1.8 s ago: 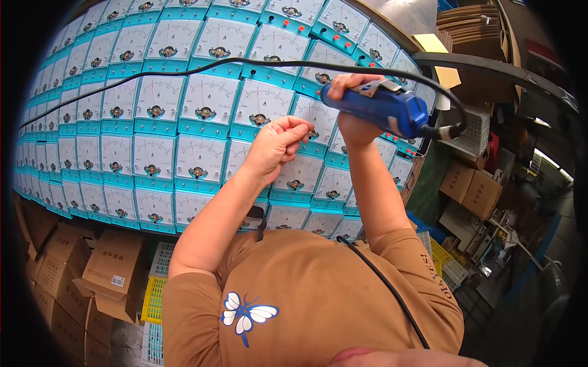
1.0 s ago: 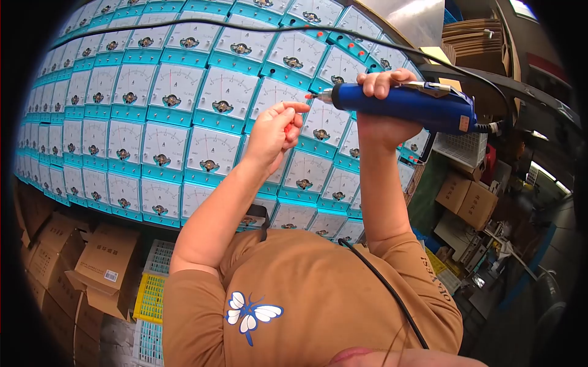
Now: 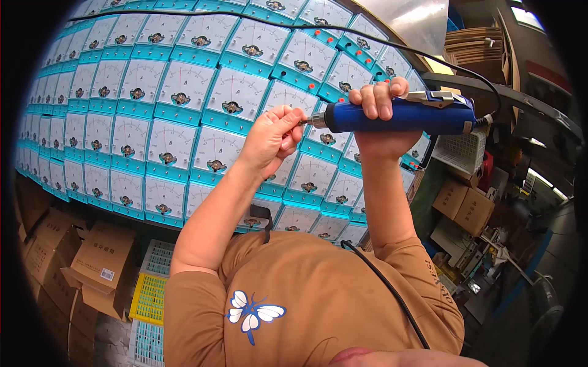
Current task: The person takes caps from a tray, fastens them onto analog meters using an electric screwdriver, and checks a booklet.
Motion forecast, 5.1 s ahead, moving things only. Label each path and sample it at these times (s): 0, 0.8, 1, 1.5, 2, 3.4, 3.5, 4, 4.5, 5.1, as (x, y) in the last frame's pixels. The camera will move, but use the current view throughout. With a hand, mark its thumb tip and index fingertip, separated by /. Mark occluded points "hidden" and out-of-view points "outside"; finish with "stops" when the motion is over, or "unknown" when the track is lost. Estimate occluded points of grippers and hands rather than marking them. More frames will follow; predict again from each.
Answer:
blue electric screwdriver: (399, 116) (340, 79) (389, 78) (361, 162) (309, 182) (389, 181) (392, 203) (396, 205) (381, 186) (409, 212)
handful of red caps: (288, 134) (269, 141) (265, 143) (252, 179) hidden (275, 188) (292, 195) (298, 198) hidden hidden
left hand: (295, 109)/(302, 117) (286, 117)/(291, 122) (269, 117)/(276, 126) (251, 159)/(262, 158) (250, 172)/(257, 178) (277, 167)/(284, 174) (299, 174)/(305, 184) (309, 181)/(312, 188) (298, 177)/(306, 180) (326, 181)/(329, 188)
right hand: (429, 100)/(403, 89) (343, 61)/(320, 57) (417, 69)/(390, 49) (393, 158)/(347, 137) (301, 166)/(283, 154) (419, 170)/(393, 163) (424, 189)/(398, 186) (423, 194)/(400, 191) (402, 186)/(369, 168) (435, 206)/(413, 203)

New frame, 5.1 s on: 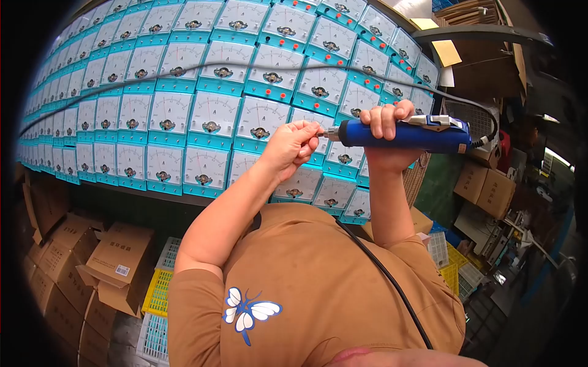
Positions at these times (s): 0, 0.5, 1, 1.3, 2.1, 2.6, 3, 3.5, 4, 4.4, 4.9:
blue electric screwdriver: (404, 134) (390, 119) (419, 128) (425, 156) (421, 146) (438, 168) (431, 168) (427, 152) (437, 156) (446, 183) (434, 170)
handful of red caps: hidden hidden hidden (329, 155) hidden hidden hidden hidden hidden (356, 162) (355, 164)
left hand: (315, 123)/(319, 131) (311, 134)/(316, 136) (319, 124)/(320, 133) (339, 137)/(344, 141) (338, 137)/(339, 146) (353, 139)/(355, 144) (356, 139)/(356, 148) (342, 136)/(345, 141) (355, 137)/(355, 145) (369, 145)/(373, 151) (366, 156)/(369, 157)
right hand: (434, 125)/(405, 118) (409, 116)/(376, 102) (440, 123)/(424, 107) (446, 151)/(427, 136) (437, 143)/(416, 124) (455, 168)/(440, 149) (451, 163)/(436, 151) (442, 154)/(421, 133) (452, 156)/(437, 138) (460, 182)/(452, 165) (446, 171)/(430, 153)

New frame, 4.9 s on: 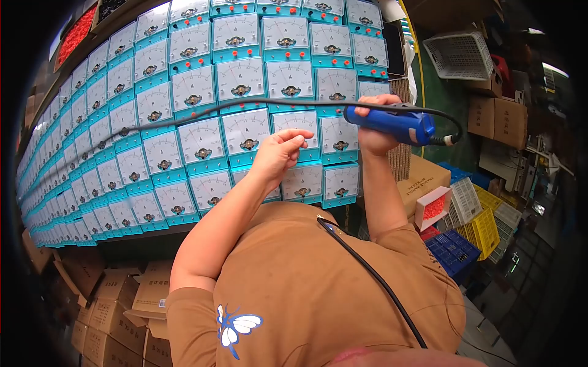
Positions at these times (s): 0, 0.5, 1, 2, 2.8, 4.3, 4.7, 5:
blue electric screwdriver: (390, 122) (411, 129) (415, 126) (416, 140) (431, 140) (443, 143) (436, 138) (432, 137)
handful of red caps: (297, 149) (298, 151) (300, 153) hidden hidden hidden (314, 170) hidden
left hand: (304, 136)/(311, 135) (314, 125)/(316, 132) (307, 133)/(315, 135) (333, 130)/(333, 138) (328, 142)/(333, 143) (321, 143)/(328, 148) (323, 140)/(328, 156) (330, 146)/(333, 152)
right hand: (407, 118)/(378, 103) (435, 122)/(411, 107) (433, 124)/(410, 102) (440, 131)/(416, 123) (447, 144)/(429, 122) (459, 149)/(442, 123) (452, 143)/(433, 120) (448, 138)/(431, 120)

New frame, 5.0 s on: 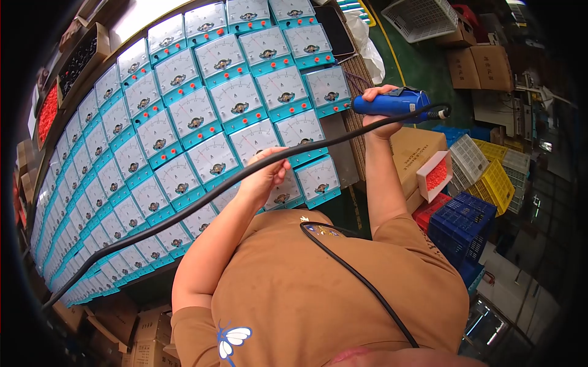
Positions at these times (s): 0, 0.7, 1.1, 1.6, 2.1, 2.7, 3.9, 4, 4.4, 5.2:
blue electric screwdriver: (391, 106) (265, 128) (205, 163) (157, 223) (163, 248) (169, 224) (186, 115) (195, 144) (215, 125) (214, 128)
left hand: (284, 150)/(291, 155) (213, 161)/(218, 170) (186, 198)/(194, 204) (183, 242)/(186, 236) (185, 245)/(193, 243) (167, 228)/(165, 219) outside outside unknown
right hand: (409, 102)/(384, 88) (293, 93)/(241, 115) (208, 129)/(179, 150) (150, 211)/(146, 219) (152, 245)/(155, 240) (158, 206)/(150, 220) (182, 121)/(176, 135) (186, 127)/(180, 140) (212, 110)/(202, 119) (216, 113)/(202, 120)

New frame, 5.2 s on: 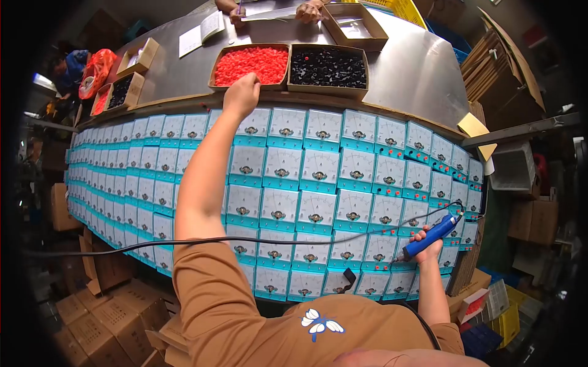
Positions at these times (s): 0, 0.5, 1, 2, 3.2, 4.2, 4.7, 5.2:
blue electric screwdriver: (430, 237) (430, 237) (431, 236) (457, 250) (442, 287) (454, 293) (440, 297) (466, 291)
handful of red caps: hidden hidden (251, 62) (376, 275) (384, 299) (397, 292) (399, 296) (415, 292)
left hand: (258, 83)/(256, 84) (280, 57)/(274, 58) (249, 53)/(254, 50) (382, 263)/(387, 262) (387, 288)/(393, 288) (399, 282)/(404, 280) (403, 285)/(406, 287) (421, 282)/(423, 282)
right hand: (435, 228)/(427, 228) (433, 228)/(426, 226) (433, 229)/(427, 228) (466, 241)/(459, 241) (454, 285)/(434, 280) (466, 290)/(450, 284) (453, 291)/(432, 285) (481, 285)/(468, 284)

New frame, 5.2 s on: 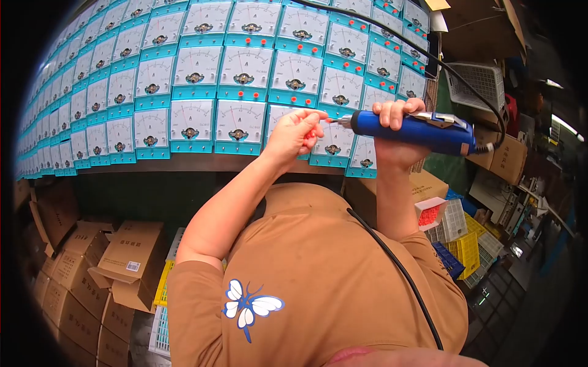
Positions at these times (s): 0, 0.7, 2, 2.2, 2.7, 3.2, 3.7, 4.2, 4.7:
blue electric screwdriver: (412, 130) (394, 137) (423, 166) (429, 168) (429, 166) (443, 154) (421, 143) (413, 138) (357, 27)
handful of red caps: (310, 134) (306, 142) (286, 155) (292, 158) (300, 149) (307, 139) (300, 153) (304, 152) (304, 156)
left hand: (317, 114)/(324, 119) (310, 124)/(321, 129) (303, 133)/(305, 141) (309, 135)/(311, 143) (326, 144)/(316, 153) (319, 115)/(318, 127) (313, 133)/(318, 138) (317, 134)/(323, 142) (313, 135)/(317, 148)
right hand: (442, 125)/(412, 111) (412, 127)/(370, 111) (447, 161)/(421, 146) (451, 162)/(426, 149) (448, 158)/(429, 151) (458, 155)/(445, 136) (440, 149)/(413, 121) (427, 139)/(400, 116) (354, 53)/(374, 39)

